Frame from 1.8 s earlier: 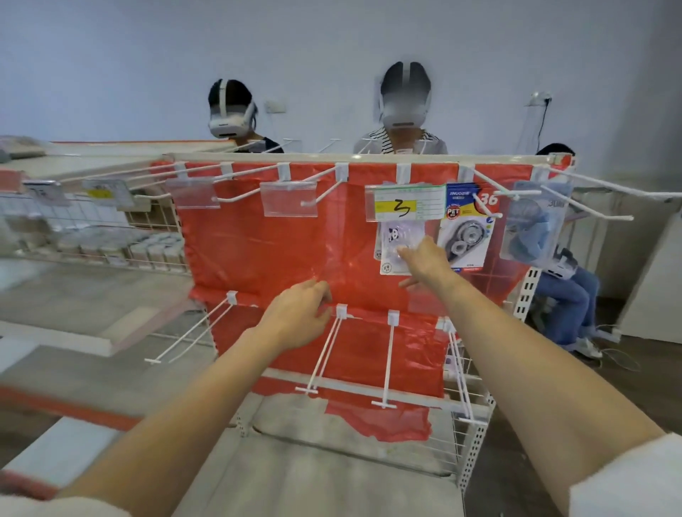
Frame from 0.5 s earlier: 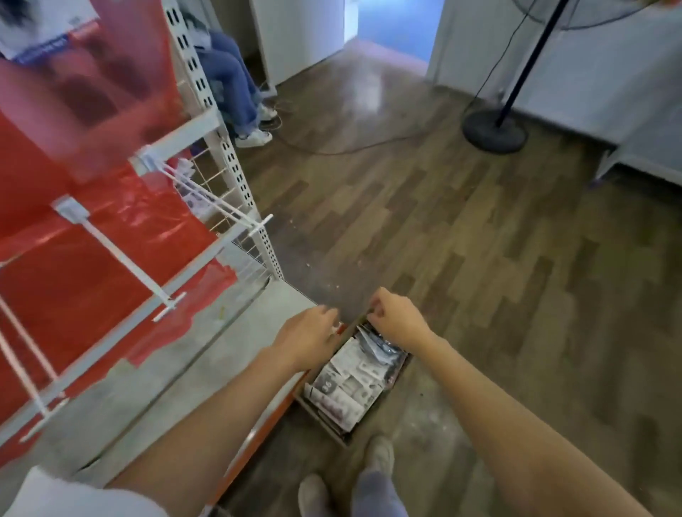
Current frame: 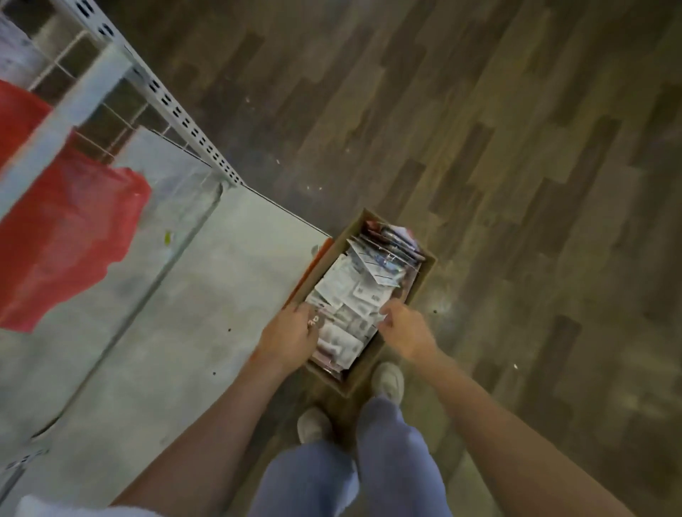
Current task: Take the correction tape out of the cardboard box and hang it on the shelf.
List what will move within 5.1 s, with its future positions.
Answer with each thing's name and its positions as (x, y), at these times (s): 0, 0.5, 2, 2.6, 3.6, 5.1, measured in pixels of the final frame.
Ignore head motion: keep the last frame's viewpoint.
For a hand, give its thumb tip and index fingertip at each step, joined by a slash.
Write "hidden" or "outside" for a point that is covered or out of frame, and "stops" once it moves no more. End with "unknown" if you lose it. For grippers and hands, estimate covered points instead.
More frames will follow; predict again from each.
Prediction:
peach correction tape pack: (337, 280) (339, 279) (240, 309) hidden hidden hidden
left hand: (317, 317)/(312, 318) (361, 290)/(341, 288) (203, 318)/(220, 294) unknown
right hand: (379, 320)/(380, 311) (383, 314)/(388, 304) (348, 339)/(371, 301) unknown

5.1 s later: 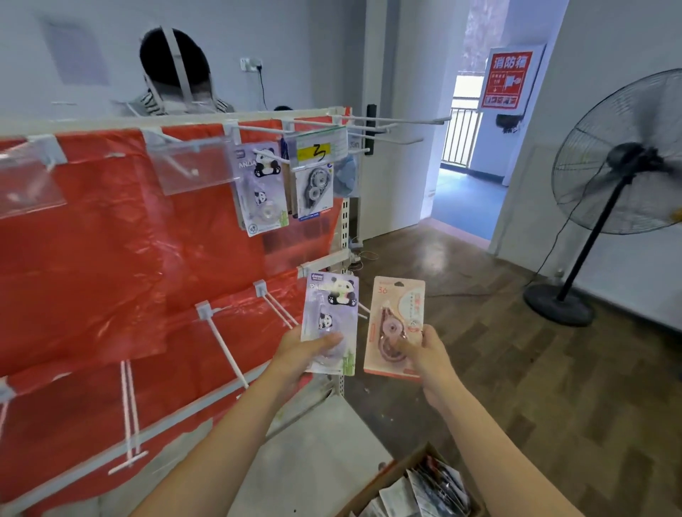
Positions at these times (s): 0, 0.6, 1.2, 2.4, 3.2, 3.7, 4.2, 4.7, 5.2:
peach correction tape pack: (394, 327) (397, 298) (379, 299) (326, 254) (282, 226) (273, 227) (267, 225) stops
purple panda correction tape pack: (330, 323) (338, 303) (329, 305) (333, 201) (330, 201) (325, 199) (325, 211) (323, 208) (329, 211)
left hand: (341, 341)/(338, 331) (341, 312)/(339, 304) (324, 292)/(322, 302) (273, 264)/(265, 260) (236, 240)/(229, 241) (230, 246)/(226, 246) stops
right hand: (390, 331)/(402, 325) (380, 306)/(389, 299) (357, 312)/(347, 302) (325, 217)/(330, 192) (324, 213)/(324, 191) (322, 212)/(317, 194) (320, 226)/(316, 214) (319, 222)/(315, 214) (320, 224)/(319, 223)

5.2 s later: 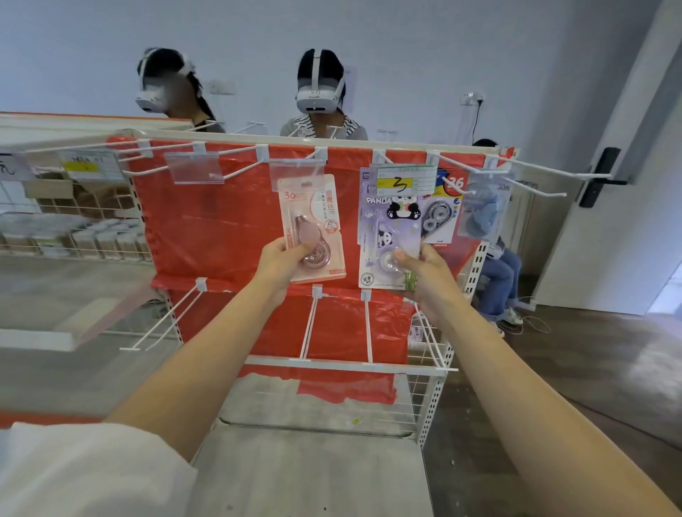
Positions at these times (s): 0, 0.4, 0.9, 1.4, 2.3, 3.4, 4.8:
peach correction tape pack: (312, 228) (311, 228) (309, 223) (314, 211) (322, 202) stops
purple panda correction tape pack: (391, 237) (387, 232) (378, 222) (374, 212) (376, 205) (379, 211) (379, 211)
left hand: (317, 242)/(315, 241) (316, 245)/(313, 246) (310, 244)/(307, 248) (314, 230)/(311, 234) (324, 222)/(321, 223) (420, 341)/(415, 338) outside
right hand: (390, 248)/(393, 247) (386, 242)/(392, 244) (375, 243)/(386, 252) (369, 227)/(378, 237) (372, 222)/(381, 229) (463, 341)/(463, 328) outside

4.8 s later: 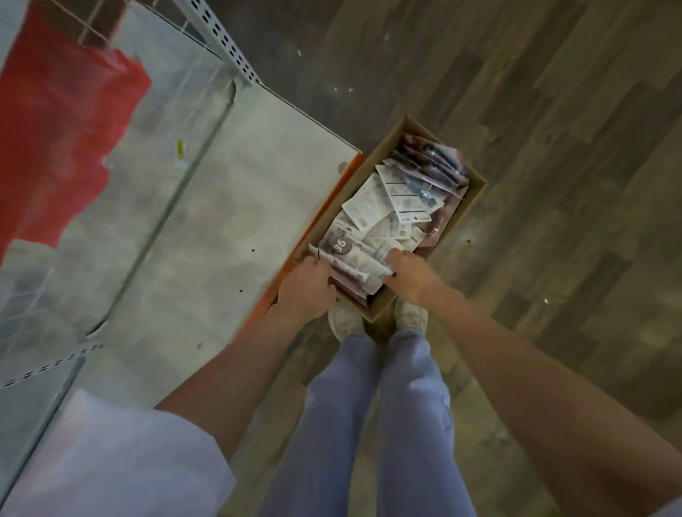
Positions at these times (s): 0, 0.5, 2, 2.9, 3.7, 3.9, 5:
left hand: (332, 279)/(328, 272) (318, 272)/(316, 271) unknown
right hand: (385, 274)/(390, 258) (346, 278)/(370, 253) unknown

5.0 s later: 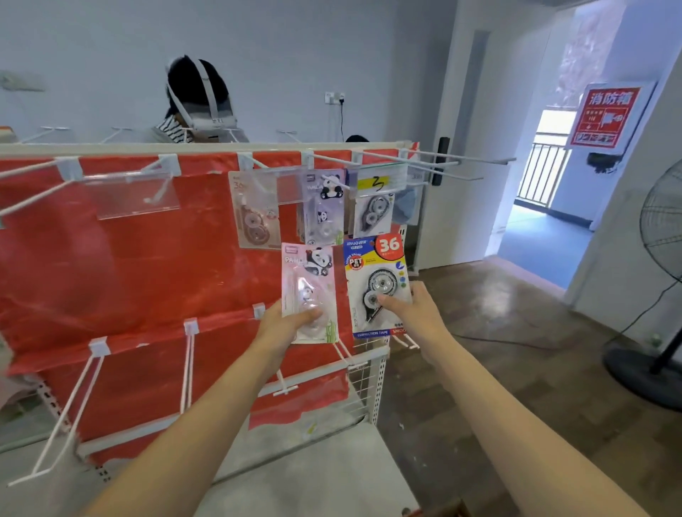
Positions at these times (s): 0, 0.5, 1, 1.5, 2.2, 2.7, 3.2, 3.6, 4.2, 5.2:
pink panda correction tape pack: (309, 293) (362, 265) (384, 262) (379, 259) (367, 262) (318, 273) (309, 276) (307, 277) (238, 284) (173, 273)
blue and yellow 36 correction tape pack: (378, 286) (422, 239) (413, 233) (411, 232) (400, 225) (368, 206) (367, 206) (369, 208) (376, 207) (376, 207)
left hand: (324, 310)/(315, 296) (379, 284)/(365, 269) (409, 276)/(388, 264) (401, 275)/(381, 263) (382, 282)/(372, 267) (335, 287)/(323, 276) (327, 291)/(313, 277) (321, 295)/(313, 280) (249, 290)/(245, 283) (177, 325)/(171, 336)
right hand: (372, 294)/(386, 283) (427, 245)/(440, 241) (433, 242)/(440, 230) (430, 238)/(440, 227) (411, 237)/(416, 233) (377, 211)/(388, 210) (377, 221)/(395, 208) (393, 241)/(396, 217) (267, 299)/(264, 287) (180, 298)/(194, 270)

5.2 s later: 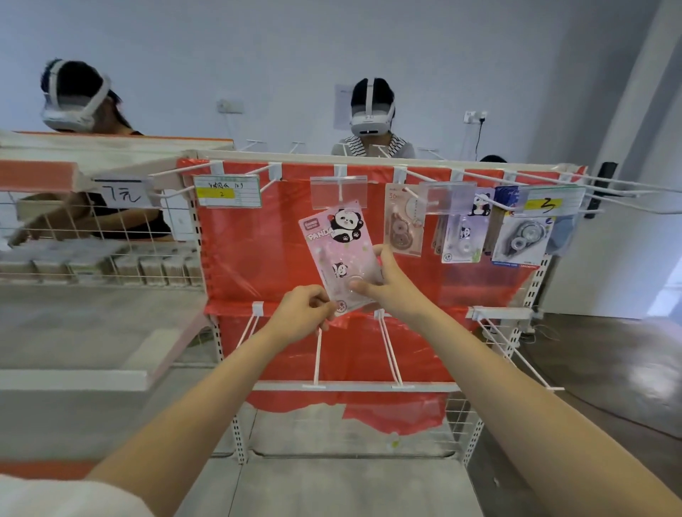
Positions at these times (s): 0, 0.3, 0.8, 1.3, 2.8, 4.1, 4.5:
pink panda correction tape pack: (343, 259) (347, 245) (345, 235) (343, 220) hidden hidden hidden
left hand: (337, 302)/(331, 310) (335, 290)/(329, 300) (327, 305)/(324, 310) (294, 296)/(293, 295) outside outside outside
right hand: (346, 280)/(360, 260) (350, 268)/(366, 250) (342, 253)/(361, 250) (341, 236)/(351, 234) outside outside outside

